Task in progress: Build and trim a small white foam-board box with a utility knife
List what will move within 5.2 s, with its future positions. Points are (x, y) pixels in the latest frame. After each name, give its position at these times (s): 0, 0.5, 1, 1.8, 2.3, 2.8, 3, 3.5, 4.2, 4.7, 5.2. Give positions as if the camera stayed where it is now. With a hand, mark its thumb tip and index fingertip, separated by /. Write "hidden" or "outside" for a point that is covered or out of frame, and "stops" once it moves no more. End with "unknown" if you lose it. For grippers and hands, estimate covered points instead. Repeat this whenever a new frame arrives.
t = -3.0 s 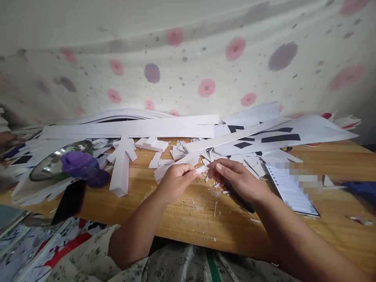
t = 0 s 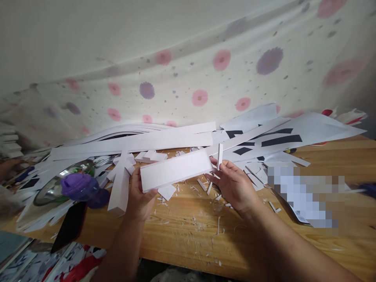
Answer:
white foam-board box: (176, 170) (188, 174) (188, 172) (184, 173) (186, 172) (188, 172) (189, 172) (190, 173) (189, 172) (189, 171) (189, 176)
small white foam-board strip: (220, 156) (211, 180) (201, 174) (194, 177) (195, 177) (197, 175) (198, 175) (197, 178) (196, 176) (196, 173) (196, 178)
left hand: (158, 185)/(147, 165) (182, 190)/(175, 169) (197, 178)/(184, 157) (199, 177)/(182, 159) (195, 174)/(184, 161) (198, 175)/(187, 160) (198, 175)/(187, 160) (198, 178)/(194, 167) (199, 179)/(190, 168) (198, 180)/(192, 170) (204, 193)/(189, 172)
right hand: (220, 162)/(222, 168) (214, 188)/(213, 190) (206, 182)/(210, 188) (199, 184)/(203, 191) (199, 182)/(204, 190) (201, 178)/(207, 187) (200, 179)/(208, 187) (201, 183)/(198, 173) (198, 183)/(196, 173) (199, 182)/(200, 175) (198, 197)/(193, 178)

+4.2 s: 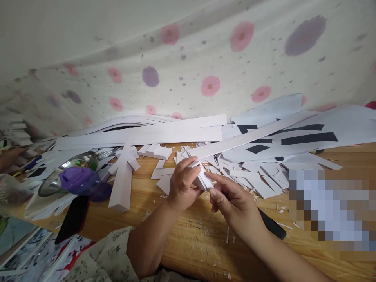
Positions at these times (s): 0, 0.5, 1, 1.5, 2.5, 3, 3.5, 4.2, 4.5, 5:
white foam-board box: (198, 176) (198, 174) (199, 181) (198, 180) (190, 180) (191, 180) (191, 182) (202, 190) (206, 191) (207, 195)
small white foam-board strip: (206, 179) (206, 176) (207, 184) (205, 181) (198, 189) (198, 189) (194, 191) (212, 201) (217, 201) (219, 202)
left hand: (208, 182)/(200, 171) (207, 182)/(201, 173) (214, 199)/(199, 176) (213, 195)/(203, 177) (201, 190)/(200, 182) (202, 192)/(199, 180) (203, 193)/(197, 186) (205, 206)/(218, 199) (206, 206)/(223, 202) (205, 202)/(217, 200)
right hand: (208, 189)/(205, 176) (210, 188)/(211, 179) (210, 208)/(203, 184) (211, 206)/(203, 186) (328, 227)/(321, 220) outside/(369, 254) (371, 253)/(356, 249) (368, 254)/(359, 251) (370, 254)/(362, 252) (372, 255)/(363, 252)

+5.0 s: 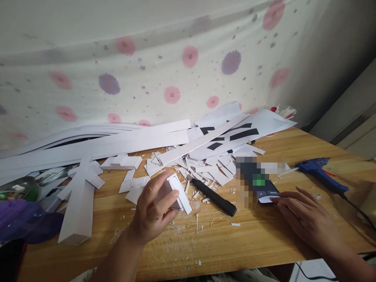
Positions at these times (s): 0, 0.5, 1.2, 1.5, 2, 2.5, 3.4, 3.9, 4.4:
small white foam-board strip: (182, 197) (183, 196) (184, 196) (184, 196) (186, 198) (189, 199) stops
left hand: (172, 200)/(177, 194) (170, 200)/(178, 196) (170, 200)/(180, 196) (171, 199)/(181, 195) (172, 201)/(183, 198) (175, 203)/(187, 201) stops

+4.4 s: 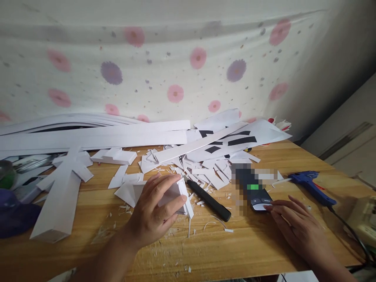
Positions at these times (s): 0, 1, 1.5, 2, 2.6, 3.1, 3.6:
white foam-board box: (169, 195) (171, 195) (170, 193) (165, 191) (137, 176) (140, 169) (134, 172)
small white foam-board strip: (187, 201) (186, 201) (185, 198) (182, 194) (167, 172) (154, 170) (143, 171)
black utility knife: (208, 200) (208, 200) (208, 200) (208, 200) (208, 200) (206, 190) (228, 155)
left hand: (170, 203)/(183, 200) (170, 203)/(183, 200) (169, 203)/(182, 200) (167, 200)/(178, 196) (157, 179)/(166, 170) (150, 179)/(151, 171) (147, 187)/(138, 174)
right hand: (273, 213)/(268, 212) (273, 212)/(268, 211) (272, 212)/(268, 212) (272, 212)/(269, 212) (215, 194)/(215, 186) (208, 182)/(191, 175) (222, 159)/(208, 137)

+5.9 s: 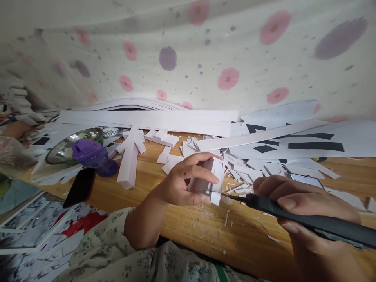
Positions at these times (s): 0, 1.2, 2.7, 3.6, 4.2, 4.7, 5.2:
white foam-board box: (204, 177) (186, 158) (204, 162) (204, 162) (200, 157) (205, 161) (178, 154)
small white foam-board strip: (217, 184) (193, 162) (221, 169) (222, 171) (215, 166) (224, 170) (218, 169)
black utility knife: (300, 217) hidden (213, 190) stops
left hand: (212, 205)/(217, 185) (197, 177)/(194, 165) (203, 166)/(216, 168) (210, 171)/(218, 168) (200, 163)/(213, 161) (206, 169)/(221, 167) (185, 170)/(197, 162)

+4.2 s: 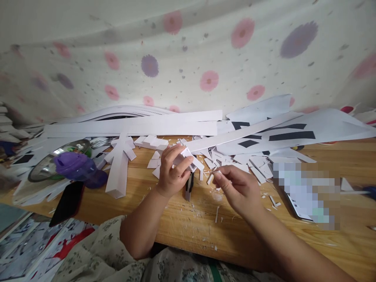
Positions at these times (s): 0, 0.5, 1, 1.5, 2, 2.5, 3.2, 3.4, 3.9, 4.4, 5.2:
white foam-board box: (183, 157) (188, 161) (166, 158) (171, 157) stops
small white foam-board strip: (198, 164) (206, 168) (203, 168) (180, 186) (173, 176) (202, 169) (205, 174) (205, 175) (208, 179) stops
black utility knife: (190, 185) (190, 185) (190, 185) (196, 182) (202, 184) (220, 174) (214, 172) (214, 172) (217, 169) (214, 172) (213, 177)
left hand: (185, 164)/(194, 160) (192, 169)/(202, 165) (175, 173)/(184, 163) (181, 184)/(180, 190) (171, 171)/(169, 174) (203, 167)/(201, 176) (204, 173)/(204, 181) (204, 174)/(204, 181) (206, 179)/(208, 189) (205, 177)/(204, 187) (206, 177)/(203, 185)
right hand: (214, 172)/(214, 179) (208, 172)/(212, 184) (209, 176)/(213, 184) (195, 181)/(188, 181) (202, 176)/(199, 175) (216, 177)/(214, 179) (213, 179)/(213, 181) (212, 178)/(213, 181) (214, 177)/(214, 180) (214, 181)/(214, 184) (213, 181)/(213, 185)

